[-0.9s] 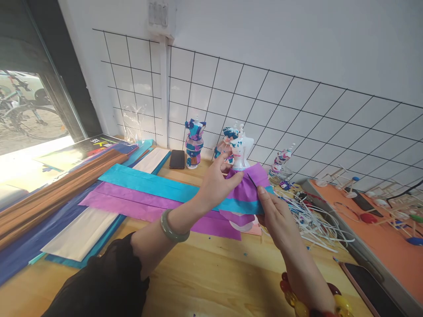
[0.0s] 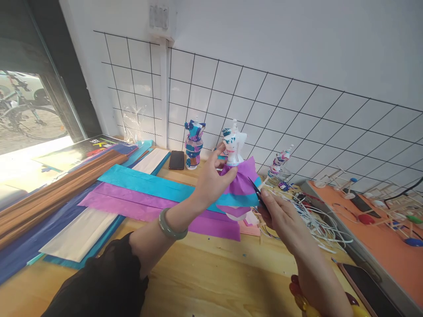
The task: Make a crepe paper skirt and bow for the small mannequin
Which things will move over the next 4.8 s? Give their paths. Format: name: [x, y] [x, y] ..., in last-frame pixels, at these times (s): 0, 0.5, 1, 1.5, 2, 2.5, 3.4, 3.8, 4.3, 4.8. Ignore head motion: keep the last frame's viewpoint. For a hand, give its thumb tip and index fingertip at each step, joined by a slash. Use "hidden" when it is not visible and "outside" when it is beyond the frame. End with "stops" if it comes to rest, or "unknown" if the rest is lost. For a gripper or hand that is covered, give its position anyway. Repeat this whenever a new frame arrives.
small white mannequin with purple and blue crepe paper skirt: [236, 179] [240, 194] [236, 203] [234, 207] [231, 194] [236, 187] [239, 186] [240, 187] stops
black and yellow thread snips: [262, 199] [309, 191] [277, 195] [276, 193] [262, 199] [259, 198] [262, 198] [261, 196] stops
left hand: [238, 168]/[230, 148] [243, 181]/[240, 162] [244, 195]/[249, 171] [242, 196]/[247, 174] [239, 181]/[232, 161] [241, 175]/[232, 154] [242, 173]/[233, 152] [245, 175]/[236, 151] [246, 176]/[238, 152] [249, 177]/[240, 152]
right hand: [260, 191]/[265, 212] [284, 189]/[286, 194] [257, 202]/[262, 202] [259, 199]/[262, 197] [259, 196]/[258, 209] [256, 193]/[258, 210] [258, 194]/[260, 210] [258, 193]/[258, 206] stops

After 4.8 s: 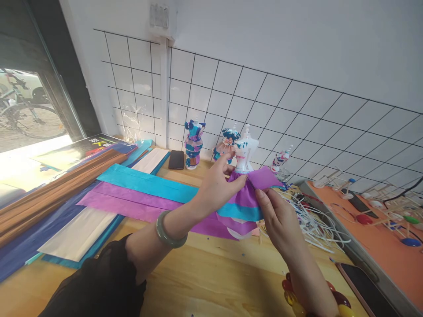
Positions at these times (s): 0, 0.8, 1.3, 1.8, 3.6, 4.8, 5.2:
small white mannequin with purple and blue crepe paper skirt: [242, 188] [242, 188] [238, 186] [242, 204] [226, 177] [259, 232] [256, 242]
black and yellow thread snips: [258, 195] [258, 193] [265, 195] [285, 188] [238, 261] stops
left hand: [248, 176]/[239, 152] [248, 177]/[240, 153] [243, 174]/[234, 152] [248, 188]/[243, 168] [226, 161]/[220, 151] [263, 207]/[262, 180] [272, 218]/[263, 198]
right hand: [256, 193]/[257, 206] [256, 191]/[262, 210] [269, 189]/[268, 207] [267, 189]/[269, 192] unknown

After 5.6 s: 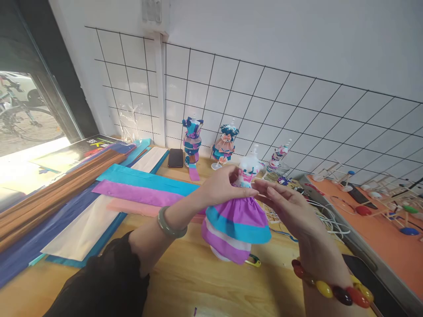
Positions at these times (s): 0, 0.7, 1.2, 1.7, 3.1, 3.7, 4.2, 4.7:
small white mannequin with purple and blue crepe paper skirt: [239, 213] [236, 214] [222, 192] [221, 189] [227, 201] [233, 211] [235, 208] [242, 210]
left hand: [259, 194]/[245, 181] [255, 193]/[242, 186] [235, 172]/[227, 169] [230, 164]/[225, 163] [243, 181]/[237, 175] [254, 192]/[243, 184] [242, 165]/[234, 184] [246, 188]/[243, 183]
right hand: [263, 191]/[253, 183] [249, 196]/[242, 191] [251, 202]/[245, 181] [245, 199]/[236, 193] [253, 190]/[253, 189] [245, 194]/[246, 185] [249, 191]/[246, 180] [256, 191]/[253, 178]

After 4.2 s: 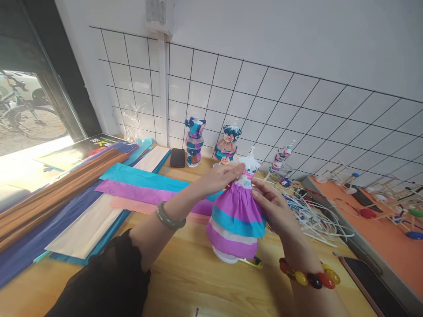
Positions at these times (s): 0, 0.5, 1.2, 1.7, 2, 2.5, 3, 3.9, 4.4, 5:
small white mannequin with purple and blue crepe paper skirt: [238, 209] [245, 211] [251, 211] [267, 196] [267, 191] [277, 180] [270, 179] [267, 185] [246, 205] [245, 208]
left hand: [246, 165]/[237, 185] [249, 189]/[246, 184] [253, 183]/[250, 177] [262, 201]/[267, 174] [249, 177]/[255, 168] [267, 200]/[265, 201] [258, 194]/[249, 205] [254, 188]/[244, 197] [251, 190]/[245, 190] [248, 190]/[242, 189]
right hand: [252, 192]/[248, 180] [259, 192]/[256, 179] [259, 190]/[256, 190] [282, 187]/[277, 183] [281, 179]/[274, 179] [295, 183]/[289, 184] [285, 181]/[285, 186] [280, 180]/[276, 180] [256, 193]/[260, 179] [252, 192]/[260, 170]

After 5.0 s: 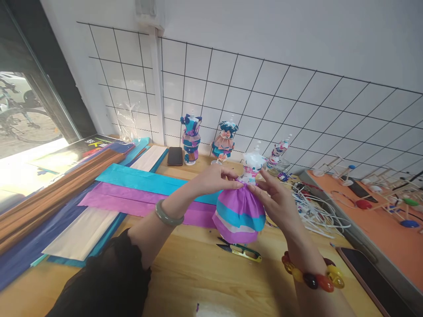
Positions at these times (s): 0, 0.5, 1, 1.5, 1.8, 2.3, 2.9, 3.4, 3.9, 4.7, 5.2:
left hand: [245, 186]/[239, 185] [241, 184]/[241, 185] [244, 185]/[242, 185] [244, 183]/[240, 183] [247, 183]/[243, 183] [250, 178]/[244, 186] [248, 181]/[251, 178] [246, 182]/[245, 181] [243, 181]/[242, 183] [243, 182]/[240, 184] [246, 182]/[245, 184]
right hand: [249, 188]/[257, 166] [256, 184]/[255, 167] [255, 186]/[254, 170] [250, 184]/[252, 170] [253, 183]/[254, 168] [258, 182]/[253, 171] [260, 182]/[265, 166] [252, 181]/[257, 168] stops

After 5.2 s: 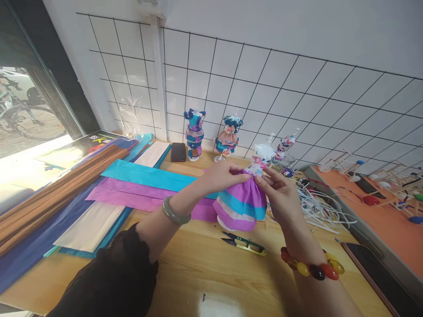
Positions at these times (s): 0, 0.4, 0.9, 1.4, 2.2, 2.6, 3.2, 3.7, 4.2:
small white mannequin with purple and blue crepe paper skirt: [245, 193] [244, 192] [243, 192] [243, 191] [240, 196] [241, 195] [263, 186] [285, 168] [230, 159]
left hand: [252, 177]/[251, 179] [251, 172]/[252, 177] [254, 176]/[253, 178] [246, 172]/[249, 162] [243, 177]/[245, 180] [250, 177]/[248, 174] [255, 170]/[252, 157] [241, 151]/[240, 144] [212, 129]/[216, 130]
right hand: [256, 178]/[259, 166] [258, 178]/[260, 166] [255, 179]/[258, 165] [264, 174]/[258, 167] [254, 184]/[249, 182] [253, 181]/[246, 175] [270, 173]/[259, 178] [295, 165]/[288, 159] [236, 153]/[234, 150]

